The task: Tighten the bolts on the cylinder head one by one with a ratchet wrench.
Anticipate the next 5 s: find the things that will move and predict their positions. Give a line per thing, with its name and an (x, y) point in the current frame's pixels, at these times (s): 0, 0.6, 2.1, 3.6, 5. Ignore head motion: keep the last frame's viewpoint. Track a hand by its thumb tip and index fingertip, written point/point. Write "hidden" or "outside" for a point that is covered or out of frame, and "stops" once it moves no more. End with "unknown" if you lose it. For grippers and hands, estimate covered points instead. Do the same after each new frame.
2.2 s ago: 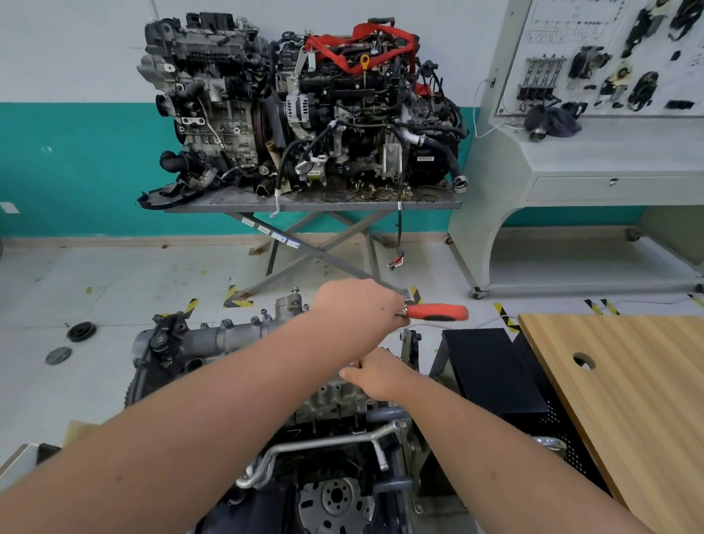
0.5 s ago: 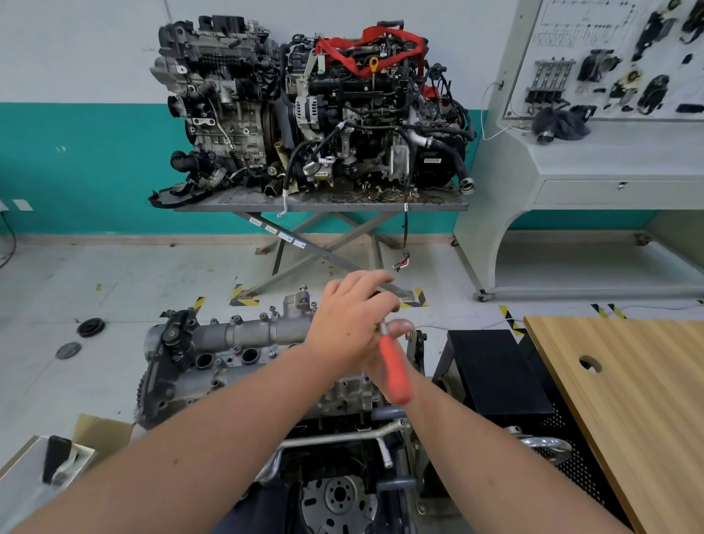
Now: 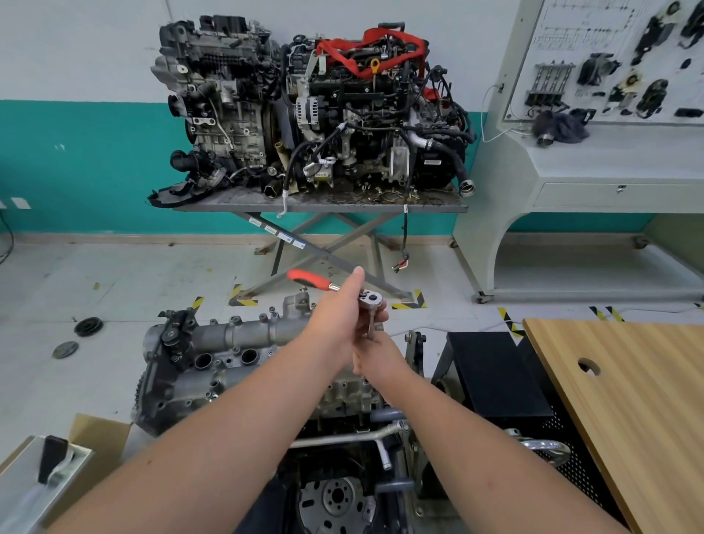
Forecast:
red-handled ratchet wrench with extension: (334, 287) (416, 307) (390, 336) (368, 339) (327, 294)
left hand: (365, 271)/(371, 294) (410, 303)/(390, 309) (407, 313)/(390, 311) (390, 303)/(394, 292) (358, 278)/(378, 296)
right hand: (356, 344)/(360, 353) (357, 345)/(358, 351) (356, 340)/(353, 337) (351, 345)/(341, 355) (355, 353)/(362, 364)

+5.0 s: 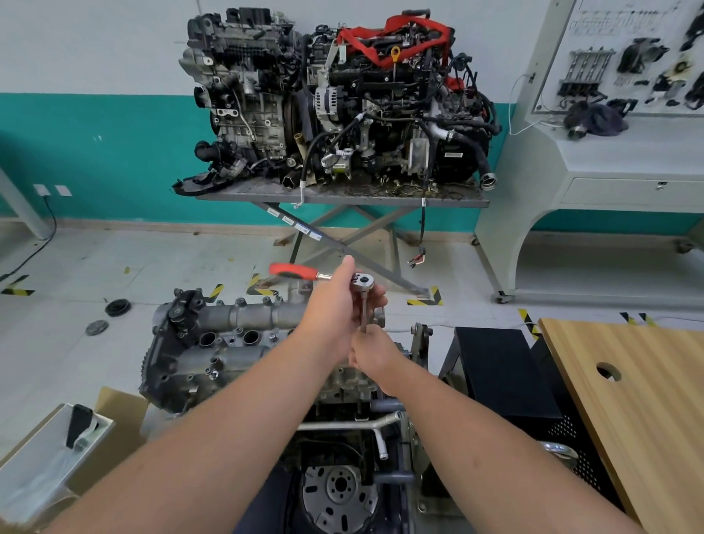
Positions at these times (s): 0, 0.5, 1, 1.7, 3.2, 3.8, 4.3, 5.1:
red-handled ratchet wrench with extension: (323, 276) (397, 267) (320, 297) (414, 290) (393, 316) (337, 263) (408, 284) (341, 259)
left hand: (354, 261)/(373, 280) (395, 268)/(377, 283) (340, 265)/(374, 271) (404, 286)/(389, 286) (403, 306)/(382, 295) (361, 269)/(371, 280) (400, 281)/(380, 291) (364, 262)/(368, 279)
right hand: (351, 338)/(357, 349) (339, 328)/(354, 352) (349, 341)/(349, 352) (341, 335)/(356, 350) (350, 334)/(344, 336) (342, 330)/(357, 354) (354, 340)/(354, 348) (337, 326)/(350, 352)

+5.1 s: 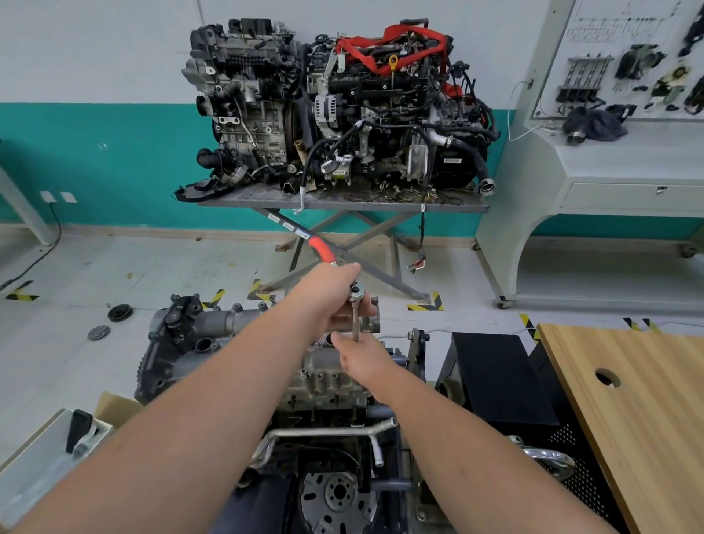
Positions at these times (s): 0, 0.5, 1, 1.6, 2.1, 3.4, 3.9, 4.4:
red-handled ratchet wrench with extension: (334, 265) (393, 310) (309, 294) (390, 281) (348, 323) (399, 313) (316, 300) (342, 268)
left hand: (356, 268)/(361, 285) (392, 297)/(362, 303) (324, 266)/(362, 277) (380, 284)/(360, 293) (370, 289)/(386, 278) (384, 302)/(374, 302) (305, 268)/(345, 276) (370, 262)/(364, 290)
right hand: (331, 331)/(344, 358) (348, 340)/(340, 344) (343, 347)/(341, 359) (334, 342)/(347, 360) (342, 341)/(340, 357) (342, 345)/(347, 358) (349, 348)/(348, 359) (336, 334)/(348, 362)

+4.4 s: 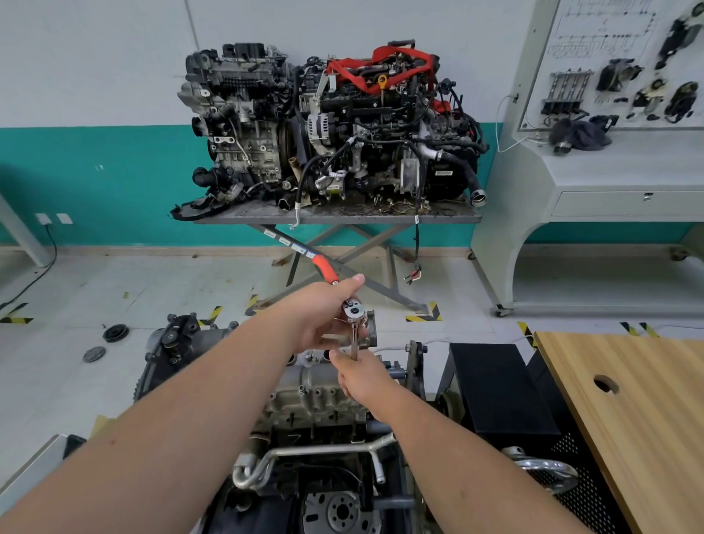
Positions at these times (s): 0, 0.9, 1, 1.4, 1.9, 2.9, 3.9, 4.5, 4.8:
red-handled ratchet wrench with extension: (337, 284) (375, 289) (397, 307) (370, 334) (318, 294) (334, 336) (399, 320) (330, 290) (330, 288)
left hand: (364, 277)/(358, 305) (370, 297)/(366, 306) (386, 306)/(370, 311) (376, 322)/(378, 296) (344, 287)/(358, 301) (355, 296)/(374, 299) (389, 318)/(365, 318) (344, 282)/(356, 308) (349, 280)/(357, 310)
right hand: (333, 349)/(345, 378) (331, 352)/(342, 380) (333, 358)/(345, 379) (345, 353)/(334, 359) (342, 362)/(346, 375) (344, 362)/(343, 376) (341, 359)/(345, 377) (348, 365)/(353, 379) (345, 376)/(363, 389)

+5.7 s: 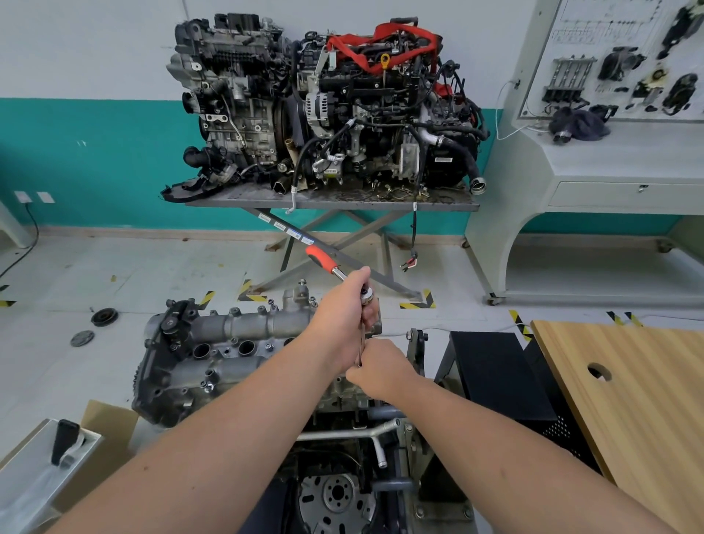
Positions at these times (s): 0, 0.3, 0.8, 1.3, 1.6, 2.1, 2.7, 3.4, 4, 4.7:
red-handled ratchet wrench with extension: (341, 275) (347, 279) (359, 207) (298, 254) (287, 262) (289, 266) (354, 290) (284, 276) (316, 273) (331, 280)
left hand: (369, 273)/(366, 295) (373, 279)/(363, 300) (384, 210)/(381, 236) (317, 258)/(317, 277) (305, 267)/(305, 281) (306, 273)/(302, 285) (341, 292)/(326, 294) (306, 270)/(316, 282) (309, 283)/(327, 285) (319, 301)/(333, 293)
right hand: (358, 370)/(371, 369) (356, 368)/(370, 368) (374, 317)/(384, 319) (310, 344)/(323, 356) (301, 351)/(312, 367) (302, 354)/(311, 367) (295, 359)/(313, 378) (301, 361)/(312, 377) (293, 361)/(303, 380) (292, 361)/(305, 378)

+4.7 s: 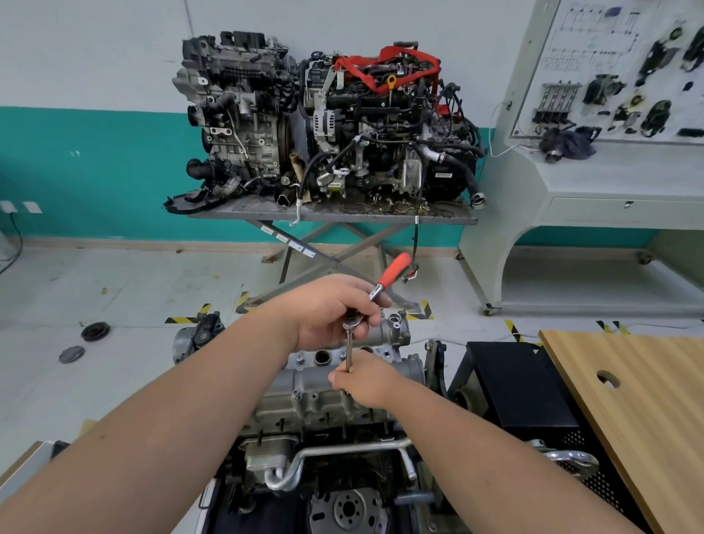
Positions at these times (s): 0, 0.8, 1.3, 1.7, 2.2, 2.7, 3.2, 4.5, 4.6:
red-handled ratchet wrench with extension: (375, 293) (317, 315) (378, 293) (353, 332) (315, 308) (387, 303) (309, 310) (343, 288) (384, 302)
left hand: (372, 314)/(385, 306) (348, 285)/(373, 291) (379, 301)/(360, 308) (382, 314)/(383, 294) (355, 363)/(353, 370) (351, 386)/(346, 391) (346, 390)/(347, 390) (347, 390)/(351, 383) (347, 388)/(352, 381)
right hand: (332, 374)/(347, 390) (347, 374)/(349, 391) (344, 377)/(361, 389) (377, 319)/(356, 272) (329, 314)/(343, 327) (350, 287)/(341, 284) (314, 306)/(328, 304) (326, 302)/(323, 305) (337, 291)/(340, 294)

